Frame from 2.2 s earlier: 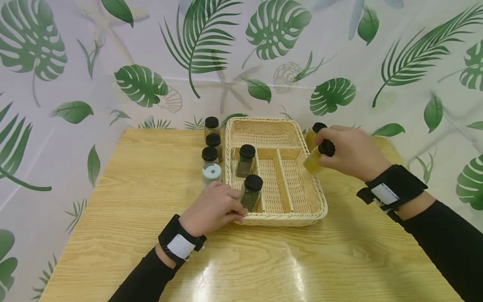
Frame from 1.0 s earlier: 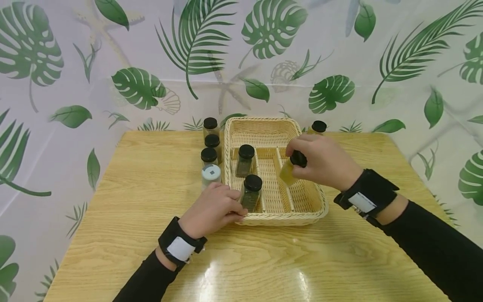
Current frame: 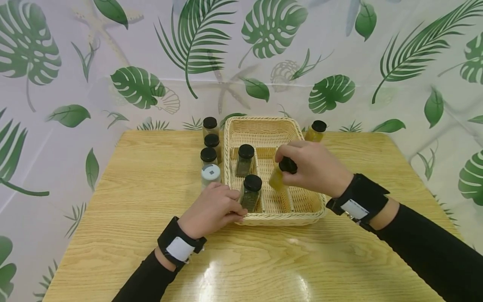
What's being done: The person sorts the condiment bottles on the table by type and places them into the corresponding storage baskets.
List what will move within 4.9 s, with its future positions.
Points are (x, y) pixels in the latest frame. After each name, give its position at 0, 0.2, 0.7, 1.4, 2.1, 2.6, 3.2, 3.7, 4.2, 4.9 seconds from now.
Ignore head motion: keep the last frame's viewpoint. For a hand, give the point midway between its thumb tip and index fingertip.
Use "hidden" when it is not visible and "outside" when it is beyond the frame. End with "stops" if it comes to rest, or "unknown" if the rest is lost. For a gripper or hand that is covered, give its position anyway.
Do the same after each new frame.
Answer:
yellow spice jar with black lid: (282, 174) (281, 175) (279, 180) (276, 186) (275, 190) stops
right hand: (286, 166) (284, 167) (283, 169) (279, 173) (278, 177) (277, 177) (276, 177) (277, 178) stops

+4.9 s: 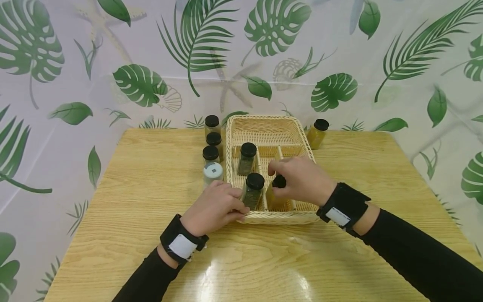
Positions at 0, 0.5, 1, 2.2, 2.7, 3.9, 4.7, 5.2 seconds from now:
right hand: (278, 180) (277, 181) (286, 172) (317, 139) (315, 130) stops

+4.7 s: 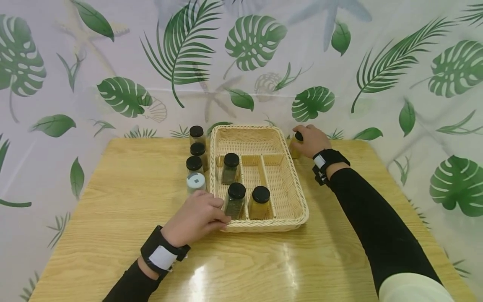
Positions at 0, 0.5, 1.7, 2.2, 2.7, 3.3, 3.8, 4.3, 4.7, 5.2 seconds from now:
yellow spice jar with black lid: (296, 145) (296, 145) (298, 148) (308, 152) (307, 151) (283, 151) (268, 154) (259, 162) (255, 164) (253, 165)
right hand: (297, 137) (297, 136) (298, 143) (307, 144) (308, 142) (284, 142) (268, 146) (261, 154) (257, 156) (254, 157)

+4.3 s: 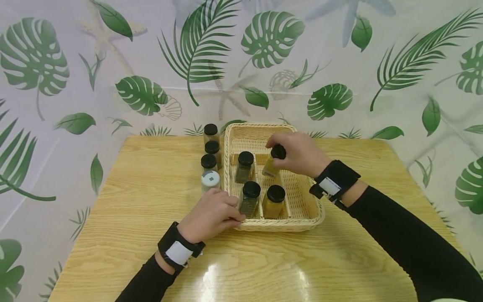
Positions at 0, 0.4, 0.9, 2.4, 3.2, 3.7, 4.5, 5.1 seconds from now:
yellow spice jar with black lid: (274, 161) (270, 163) (267, 164) stops
right hand: (276, 154) (272, 155) (269, 157) (265, 159) (265, 160) (263, 158) (317, 184) (320, 204)

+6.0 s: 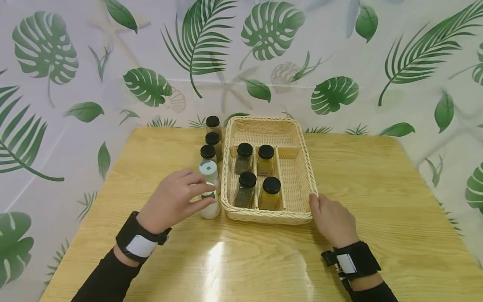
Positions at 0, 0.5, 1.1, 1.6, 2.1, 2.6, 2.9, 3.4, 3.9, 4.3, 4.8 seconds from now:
white shaker with pale green lid: (209, 205) (209, 205) (209, 204) (208, 204) (208, 203) (203, 195) (205, 182) (214, 165) (218, 148) (221, 139) (226, 129)
left hand: (225, 194) (222, 189) (228, 190) (228, 193) (226, 193) (222, 185) (222, 175) (232, 160) (236, 144) (238, 135) (242, 125)

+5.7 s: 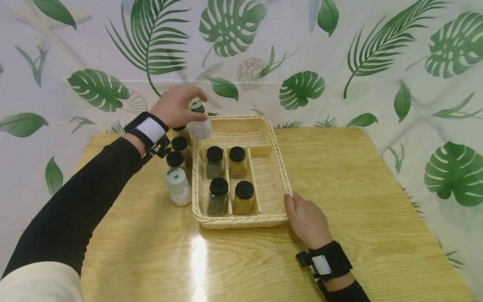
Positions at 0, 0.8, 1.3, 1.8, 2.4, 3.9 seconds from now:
white shaker with pale green lid: (199, 120) (208, 121) (211, 123) (211, 127) (213, 132) (214, 134)
left hand: (218, 113) (226, 115) (229, 117) (229, 121) (232, 128) (233, 128)

